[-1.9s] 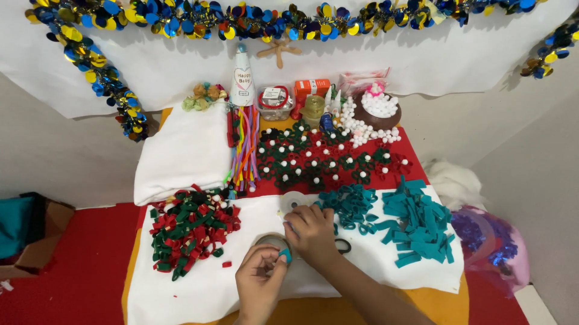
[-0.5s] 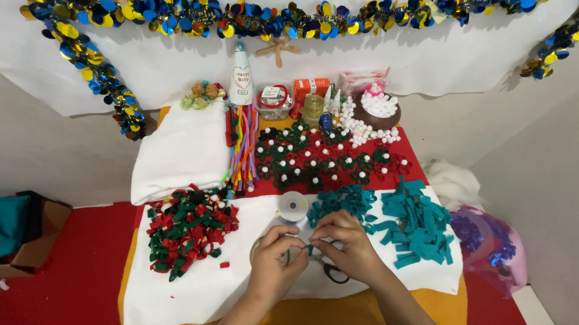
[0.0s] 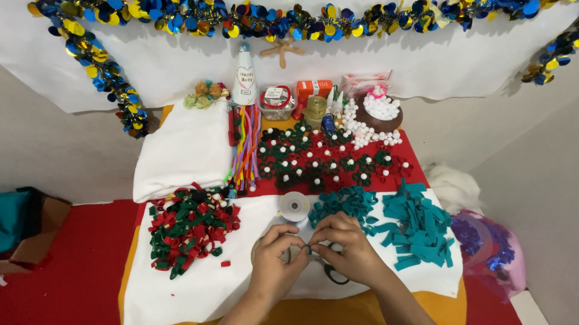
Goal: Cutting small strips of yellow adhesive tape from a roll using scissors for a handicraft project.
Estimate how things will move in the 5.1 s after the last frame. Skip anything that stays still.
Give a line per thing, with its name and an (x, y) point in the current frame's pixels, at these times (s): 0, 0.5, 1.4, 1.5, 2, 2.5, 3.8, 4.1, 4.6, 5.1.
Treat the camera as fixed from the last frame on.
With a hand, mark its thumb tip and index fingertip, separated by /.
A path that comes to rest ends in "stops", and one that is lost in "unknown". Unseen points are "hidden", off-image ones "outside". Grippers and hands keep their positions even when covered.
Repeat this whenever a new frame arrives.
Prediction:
small teal fabric strip: (308, 250) (310, 250) (313, 251) (313, 251) (314, 252) (316, 253) (318, 257) (318, 257) (317, 251) (313, 248)
left hand: (305, 248)/(304, 248) (305, 248)/(305, 250) (308, 250)/(310, 250) (309, 250)/(311, 249) (309, 250)/(311, 252) (311, 252)/(312, 255) stops
right hand: (313, 247)/(310, 245) (314, 249)/(308, 243) (314, 250)/(315, 243) (314, 249)/(314, 243) (317, 248)/(312, 246) (326, 238)/(322, 235) (320, 250)/(314, 244) (319, 251)/(316, 248) (324, 247)/(322, 246) (331, 236)/(323, 232)

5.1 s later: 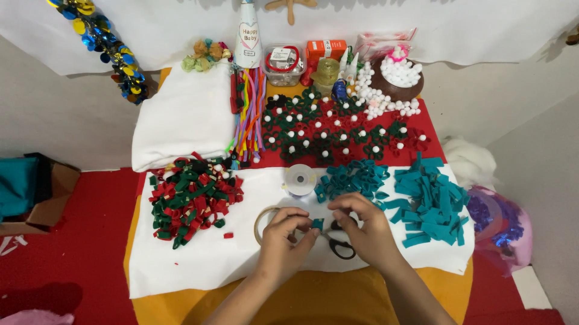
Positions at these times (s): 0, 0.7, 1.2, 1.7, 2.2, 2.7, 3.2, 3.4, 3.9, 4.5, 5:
left hand: (316, 232)/(315, 230) (307, 221)/(309, 212) (305, 219)/(310, 217) (304, 224)/(312, 219) (308, 228)/(316, 218) (308, 227)/(314, 220) (308, 229)/(315, 223) (309, 230)/(314, 224) (306, 233)/(308, 214) (283, 219)/(286, 235) (286, 221)/(278, 217)
right hand: (337, 213)/(329, 208) (320, 226)/(321, 219) (310, 237)/(316, 221) (319, 230)/(316, 228) (317, 229)/(314, 224) (317, 230)/(314, 225) (316, 232)/(315, 226) (319, 232)/(315, 227) (316, 233)/(315, 229) (388, 170)/(384, 172) (437, 185)/(438, 180)

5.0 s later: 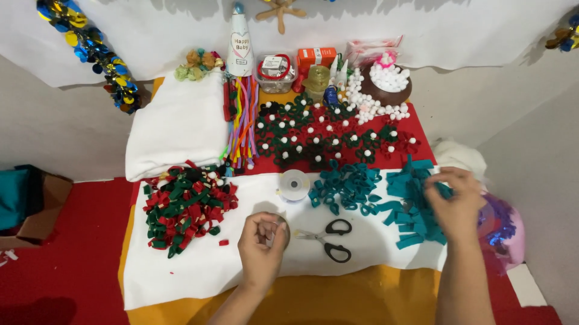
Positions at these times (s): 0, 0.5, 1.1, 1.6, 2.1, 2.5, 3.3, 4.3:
yellow adhesive tape roll: (271, 232) (271, 232) (271, 232) (271, 232) (271, 232) (274, 231) (305, 267) (307, 267)
black-handled scissors: (325, 238) (325, 238) (325, 238) (325, 238) (325, 238) (328, 240) (338, 234) (357, 227)
left hand: (282, 226)/(274, 223) (280, 225)/(265, 221) (273, 225)/(275, 220) (276, 225)/(279, 221) (297, 230)/(286, 221) (303, 246)/(284, 213) (314, 286)/(301, 246) (322, 278)/(307, 255)
right hand: (428, 187)/(429, 182) (404, 199)/(402, 199) (341, 318)/(351, 314) unknown

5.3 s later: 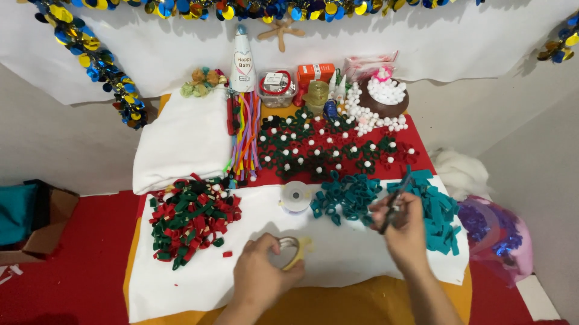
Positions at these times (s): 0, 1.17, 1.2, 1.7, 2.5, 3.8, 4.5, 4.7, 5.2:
yellow adhesive tape roll: (286, 254) (300, 268) (301, 268) (310, 279) (311, 284) (295, 293) stops
black-handled scissors: (394, 204) (346, 245) (346, 245) (353, 240) (353, 239) (342, 273) stops
left hand: (300, 263)/(278, 255) (308, 258)/(298, 268) (309, 259)/(299, 269) (318, 272)/(312, 262) (322, 312)/(326, 245) (304, 318)/(314, 250) stops
right hand: (374, 213)/(390, 202) (324, 259)/(345, 235) (325, 258)/(345, 234) (331, 246)/(352, 229) (329, 252)/(350, 229) (347, 281)/(349, 285) (349, 280)/(349, 284) (348, 281)/(352, 281) (344, 287)/(349, 280)

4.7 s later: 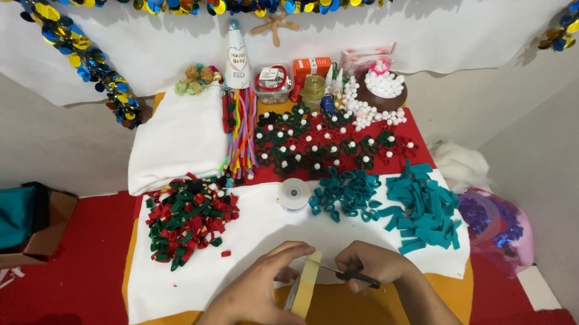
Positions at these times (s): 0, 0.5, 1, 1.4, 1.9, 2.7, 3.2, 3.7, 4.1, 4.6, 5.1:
yellow adhesive tape roll: (299, 295) (296, 297) (276, 258) (266, 247) stops
black-handled scissors: (343, 274) (341, 274) (345, 256) (345, 248) (354, 229) (331, 260) (350, 253) (345, 247) (344, 251) (349, 251) (356, 246)
small piece of yellow tape: hidden (313, 257) (312, 248) (311, 242) (310, 234) (295, 243) (299, 244) (312, 254) (310, 257) (314, 256) (322, 244)
left hand: (308, 321)/(317, 250) (306, 322)/(315, 250) (288, 279)/(281, 219) (294, 264)/(282, 215) (308, 279)/(303, 233) (291, 249)/(283, 237) (298, 252)/(287, 234) (309, 260)/(303, 238) (315, 263)/(298, 240) (321, 268)/(294, 243) (323, 259)/(321, 257)
right hand: (348, 282)/(352, 280) (344, 287)/(350, 279) (335, 271)/(352, 260) (335, 262)/(349, 252) (333, 237)/(338, 233) (323, 272)/(315, 261) (324, 264)/(331, 241) (323, 253)/(342, 232) (320, 257)/(342, 235) (322, 255)/(344, 240) (332, 244)/(356, 233)

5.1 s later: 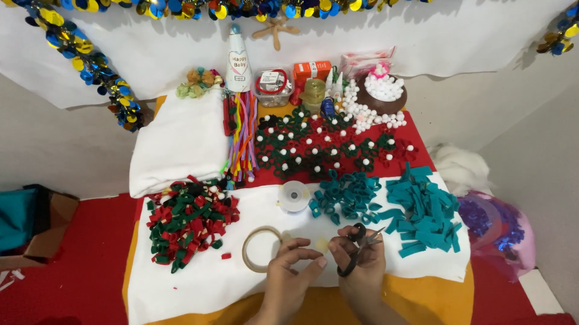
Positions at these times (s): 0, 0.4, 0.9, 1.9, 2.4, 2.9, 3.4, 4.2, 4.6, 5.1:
black-handled scissors: (356, 247) (354, 249) (352, 254) (328, 278) (327, 278) (328, 278) (332, 268) (365, 247) (364, 246) (357, 252)
small piece of yellow tape: (322, 245) (318, 245) (312, 245) (314, 248) (313, 246) (312, 244) (309, 238) (325, 244) (331, 248) (326, 257)
left hand: (324, 260)/(322, 258) (318, 253)/(316, 256) (310, 252)/(310, 256) (311, 253)/(311, 257) (312, 251)/(311, 256) (309, 248)/(311, 250) (305, 246)/(308, 245) (319, 268)/(325, 252) (323, 272)/(331, 254) (317, 255)/(310, 237)
right hand: (333, 245)/(356, 234) (329, 249)/(350, 237) (324, 254)/(348, 240) (318, 285)/(319, 289) (316, 287)/(319, 289) (316, 284)/(318, 286) (315, 273)/(329, 276) (338, 250)/(350, 240) (336, 247)/(351, 240) (334, 256)/(352, 244)

